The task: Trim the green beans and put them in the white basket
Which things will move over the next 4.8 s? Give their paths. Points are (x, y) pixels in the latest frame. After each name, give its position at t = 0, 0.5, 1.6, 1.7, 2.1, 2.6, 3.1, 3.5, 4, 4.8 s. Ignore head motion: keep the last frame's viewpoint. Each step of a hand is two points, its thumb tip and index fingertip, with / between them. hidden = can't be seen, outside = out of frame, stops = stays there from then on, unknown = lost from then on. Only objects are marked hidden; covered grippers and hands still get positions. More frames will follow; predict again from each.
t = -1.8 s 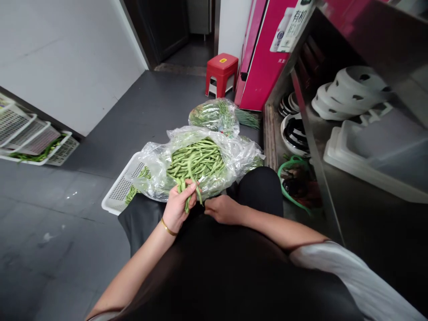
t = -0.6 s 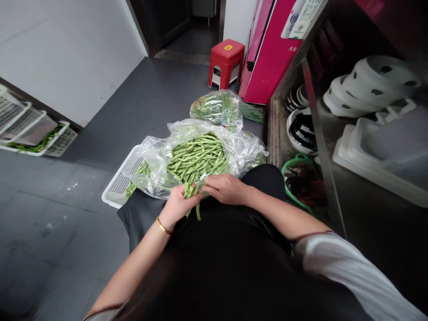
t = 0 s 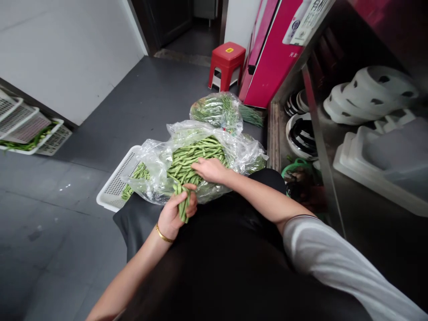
bunch of green beans: (183, 201) (191, 197) (189, 205) (188, 199) (188, 195) (193, 208) (183, 199) (192, 207) (196, 225) (171, 198)
green bean: hidden (205, 184) (215, 166) (216, 193) (208, 188) (219, 196) (218, 209) (204, 207) hidden hidden
left hand: (187, 192)/(193, 187) (201, 186)/(204, 182) (203, 199)/(204, 199) (201, 195)/(199, 197) (197, 187)/(195, 188) (207, 220)/(206, 210) (199, 198)/(193, 193) (208, 208)/(200, 197) (212, 234)/(207, 219) (185, 195)/(184, 192)
right hand: (198, 168)/(196, 166) (216, 201)/(215, 199) (210, 175)/(203, 175) (202, 196)/(198, 193) (207, 185)/(206, 194) (211, 204)/(217, 212) (215, 242)/(225, 243) (208, 211)/(212, 203) (209, 221)/(213, 216) (205, 145)/(207, 146)

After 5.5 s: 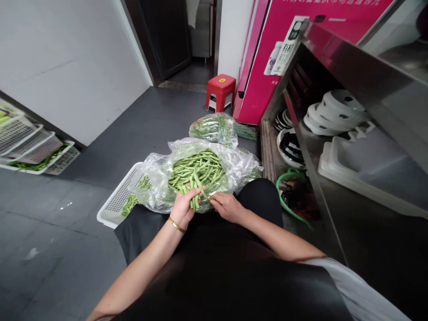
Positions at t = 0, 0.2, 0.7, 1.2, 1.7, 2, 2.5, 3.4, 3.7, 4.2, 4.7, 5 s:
bunch of green beans: (193, 198) (197, 196) (192, 195) (183, 198) (187, 207) (146, 209) hidden hidden hidden hidden hidden hidden
green bean: (200, 185) (200, 192) (202, 183) (196, 194) hidden hidden hidden hidden hidden hidden hidden hidden
green bean: hidden hidden hidden hidden hidden hidden hidden (194, 190) (208, 200) (202, 199) (205, 206) (199, 199)
left hand: (203, 188)/(201, 187) (207, 191)/(201, 189) (202, 193)/(198, 187) (195, 196)/(189, 190) (200, 211)/(197, 203) (154, 212)/(156, 201) unknown
right hand: (211, 201)/(211, 206) (206, 208)/(207, 212) (199, 176)/(202, 184) (199, 206)/(205, 208) (202, 207)/(206, 210) (207, 191)/(212, 200) (221, 174)/(225, 174) (218, 185)/(218, 193) (207, 185)/(207, 188) (195, 207)/(200, 203) (214, 205)/(217, 206) (205, 189)/(208, 202)

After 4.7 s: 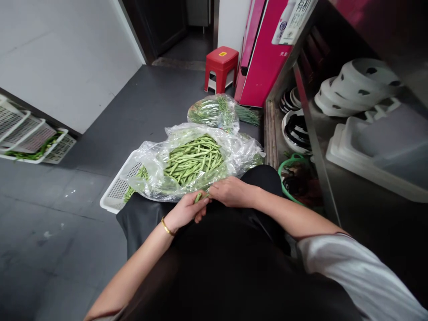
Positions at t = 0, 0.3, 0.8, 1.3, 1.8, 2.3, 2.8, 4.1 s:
green bean: (202, 195) (195, 188) hidden hidden hidden hidden hidden hidden
green bean: hidden hidden hidden (188, 178) (183, 181) (187, 194) (196, 195) hidden
left hand: (210, 200)/(209, 205) (204, 194)/(205, 199) (203, 204)/(201, 207) (196, 174)/(200, 177) (188, 178)/(192, 181) (192, 180)/(194, 187) (203, 198)/(198, 199) (205, 194)/(199, 198)
right hand: (212, 195)/(215, 195) (202, 178)/(206, 192) (199, 172)/(201, 169) (206, 187)/(207, 189) (216, 172)/(211, 180) (197, 196)/(198, 197) (206, 196)/(205, 197) (214, 208)/(216, 207)

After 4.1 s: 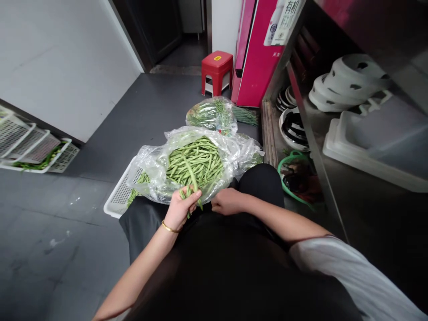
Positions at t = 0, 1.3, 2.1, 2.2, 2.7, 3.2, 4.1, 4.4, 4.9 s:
bunch of green beans: (188, 193) (191, 196) (186, 195) (178, 195) (179, 194) (193, 198) (174, 187) (178, 184) (167, 189)
green bean: (193, 177) (198, 186) (195, 200) hidden hidden hidden hidden hidden hidden
green bean: hidden hidden hidden hidden (210, 170) (214, 179) hidden hidden hidden
green bean: hidden hidden hidden hidden hidden hidden (207, 157) (184, 171) (164, 171)
left hand: (202, 193)/(197, 197) (203, 198)/(198, 198) (190, 187)/(190, 191) (181, 184)/(182, 190) (191, 188)/(188, 192) (205, 193)/(206, 192) (185, 182)/(184, 180) (191, 177)/(187, 178) (178, 178)/(177, 178)
right hand: (213, 207)/(215, 206) (197, 192)/(203, 185) (199, 172)/(203, 186) (200, 163)/(204, 172) (206, 175)/(210, 179) (205, 212)/(211, 210) (204, 163)/(209, 165) (192, 181)/(195, 179) (197, 187)/(197, 193)

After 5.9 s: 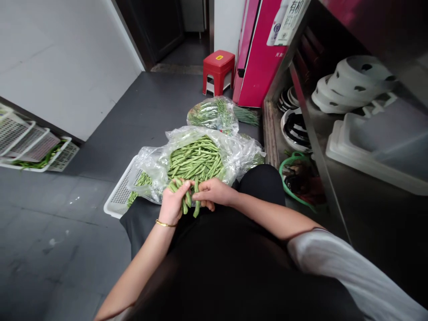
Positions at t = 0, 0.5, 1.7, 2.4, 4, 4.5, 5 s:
bunch of green beans: (182, 193) (193, 207) (183, 210) (202, 204) (96, 174) hidden hidden
green bean: hidden hidden hidden hidden hidden (206, 179) (194, 182)
left hand: (190, 185)/(188, 186) (203, 212)/(197, 209) (194, 197)/(196, 193) (215, 201)/(213, 199) (117, 169)/(108, 172) (175, 199)/(177, 200) (189, 175)/(191, 174)
right hand: (190, 197)/(199, 203) (203, 212)/(207, 206) (188, 173)/(189, 173) (212, 191)/(211, 189) (201, 158)/(208, 160) (202, 181)/(208, 185) (200, 186)/(205, 187)

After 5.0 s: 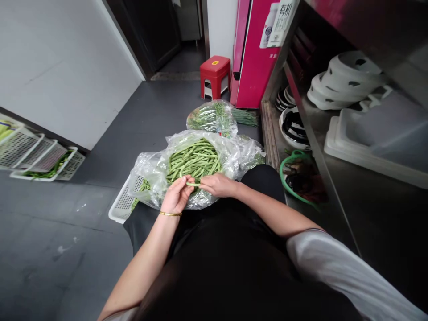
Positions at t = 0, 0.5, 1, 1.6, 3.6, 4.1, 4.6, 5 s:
green bean: (193, 185) (175, 168) (195, 215) (197, 203) hidden hidden hidden hidden
green bean: hidden hidden hidden hidden (200, 188) (200, 191) (198, 207) hidden
bunch of green beans: hidden hidden hidden hidden (186, 203) (187, 198) (188, 208) (180, 209)
left hand: (187, 178)/(189, 177) (185, 177)/(188, 176) (197, 199)/(202, 200) (203, 205)/(200, 210) (201, 192)/(202, 199) (198, 188)/(198, 193) (199, 211)/(201, 212) (193, 203)/(194, 204)
right hand: (198, 188)/(204, 189) (198, 161)/(200, 169) (200, 165)/(202, 171) (205, 206)/(211, 207) (199, 186)/(194, 188) (197, 191)/(205, 188) (200, 201)/(208, 211) (199, 175)/(200, 175)

